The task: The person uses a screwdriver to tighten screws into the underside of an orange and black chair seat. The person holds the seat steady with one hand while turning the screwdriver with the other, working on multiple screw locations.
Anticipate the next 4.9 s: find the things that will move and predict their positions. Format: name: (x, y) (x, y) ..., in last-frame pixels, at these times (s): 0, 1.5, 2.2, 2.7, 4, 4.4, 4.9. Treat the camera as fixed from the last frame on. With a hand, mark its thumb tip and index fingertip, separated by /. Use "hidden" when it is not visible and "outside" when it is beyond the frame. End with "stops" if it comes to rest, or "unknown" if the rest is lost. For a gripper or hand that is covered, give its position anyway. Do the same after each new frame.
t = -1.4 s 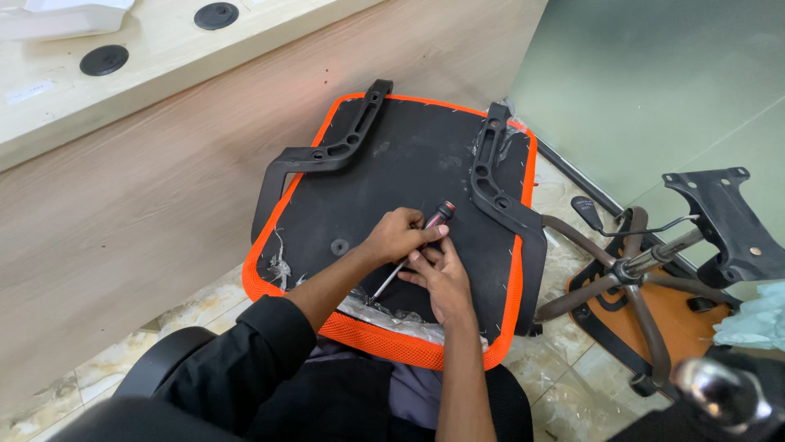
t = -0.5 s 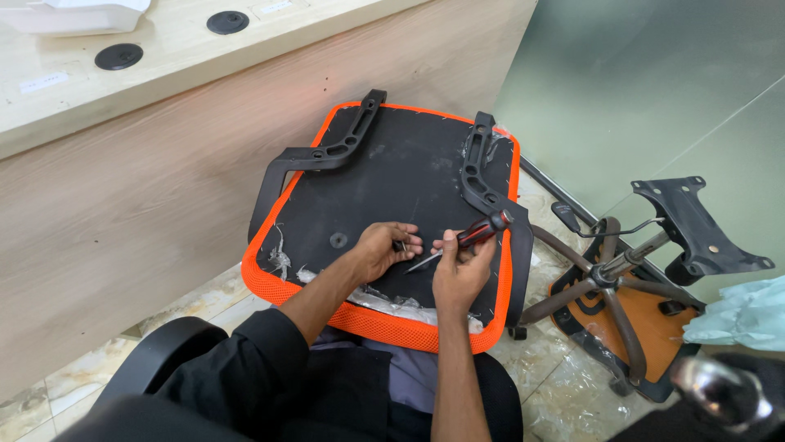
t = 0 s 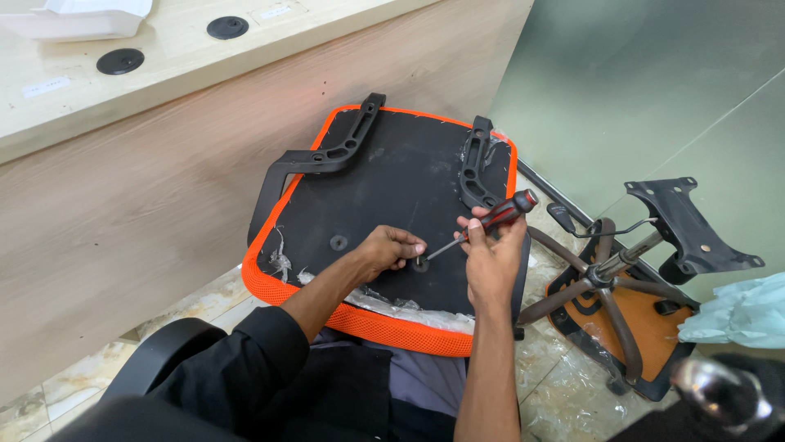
red and black screwdriver: (488, 221) (477, 230) (450, 227) (451, 217) (453, 208) (461, 208) (460, 217)
right hand: (474, 223)/(508, 202) (459, 232)/(505, 206) (421, 227)/(463, 207) (424, 225)/(441, 206) (425, 225)/(448, 212) (437, 218)/(453, 196) (434, 213)/(451, 198)

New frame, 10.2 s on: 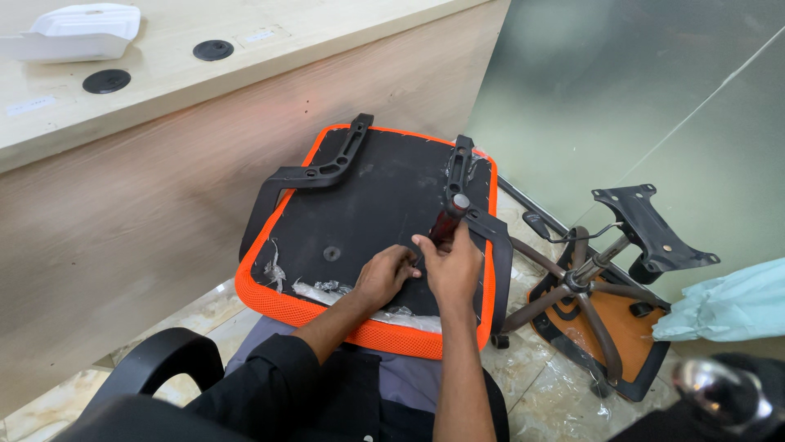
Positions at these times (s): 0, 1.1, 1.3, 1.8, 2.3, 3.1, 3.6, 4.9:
red and black screwdriver: (445, 225) (445, 233) (447, 224) (443, 226) (450, 231) (442, 224) (426, 224) (407, 224)
orange and black chair seat: (374, 233) (374, 233) (374, 233) (374, 233) (374, 233) (374, 233) (374, 233) (392, 237)
left hand: (412, 269)/(410, 261) (418, 270)/(408, 266) (420, 270)/(412, 266) (417, 270)/(414, 264) (422, 271)/(409, 264) (418, 271)/(411, 267) (418, 276)/(406, 265) (351, 230)/(355, 237)
right hand: (416, 239)/(439, 233) (411, 240)/(439, 247) (420, 235)/(436, 216) (415, 238)/(434, 227) (422, 234)/(439, 226) (415, 235)/(431, 233) (420, 238)/(437, 232) (387, 239)/(397, 233)

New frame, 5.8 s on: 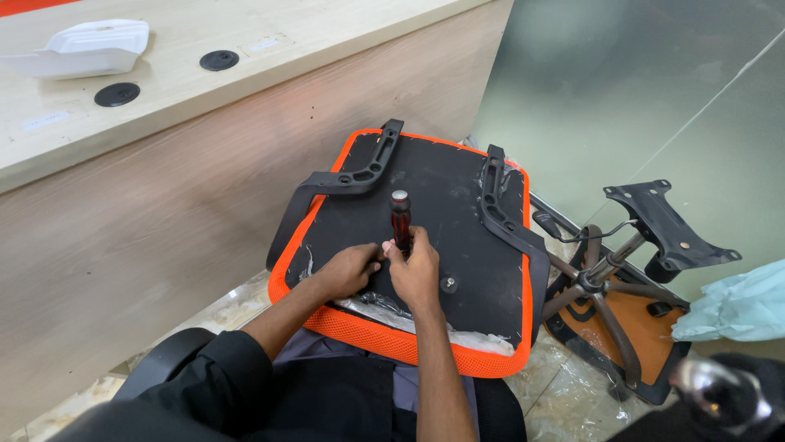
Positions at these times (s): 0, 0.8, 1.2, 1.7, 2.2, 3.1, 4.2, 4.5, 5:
red and black screwdriver: (401, 226) (392, 228) (391, 226) (390, 226) (381, 220) (411, 226) (410, 229) (400, 222) (409, 227)
left hand: (379, 266)/(378, 259) (374, 276)/(374, 269) (381, 283)/(377, 279) (373, 273)/(371, 267) (372, 266)/(376, 262) (382, 273)/(377, 262) (382, 269)/(378, 261) stops
right hand: (387, 243)/(399, 232) (381, 245)/(391, 235) (377, 244)/(388, 234) (376, 244)/(387, 234) (368, 238)/(380, 224) (397, 229)/(413, 208) (381, 230)/(414, 226) (388, 232)/(408, 200) (392, 230)/(408, 202)

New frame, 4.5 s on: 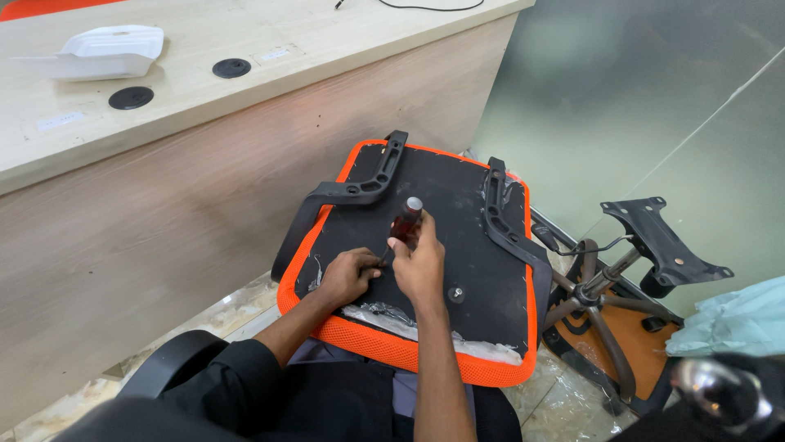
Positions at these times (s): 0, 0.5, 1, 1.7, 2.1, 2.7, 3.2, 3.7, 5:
right hand: (392, 239)/(412, 209) (395, 238)/(412, 210) (383, 234)/(409, 229) (402, 244)/(411, 212) (384, 239)/(407, 225) (385, 238)/(412, 232) (377, 235)/(406, 240) (385, 242)/(400, 238) (389, 237)/(410, 216)

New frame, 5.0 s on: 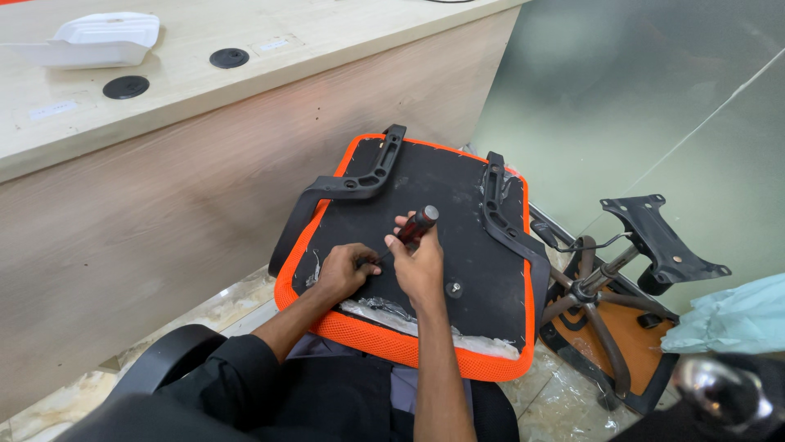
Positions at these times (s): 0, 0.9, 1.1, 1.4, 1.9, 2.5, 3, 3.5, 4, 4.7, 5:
right hand: (388, 234)/(409, 213) (381, 237)/(404, 235) (392, 231)/(411, 206) (377, 237)/(400, 236) (379, 238)/(404, 239) (378, 231)/(406, 240) (390, 233)/(409, 228) (392, 238)/(406, 223) (395, 239)/(404, 219) (391, 238)/(407, 227) (388, 240)/(410, 216)

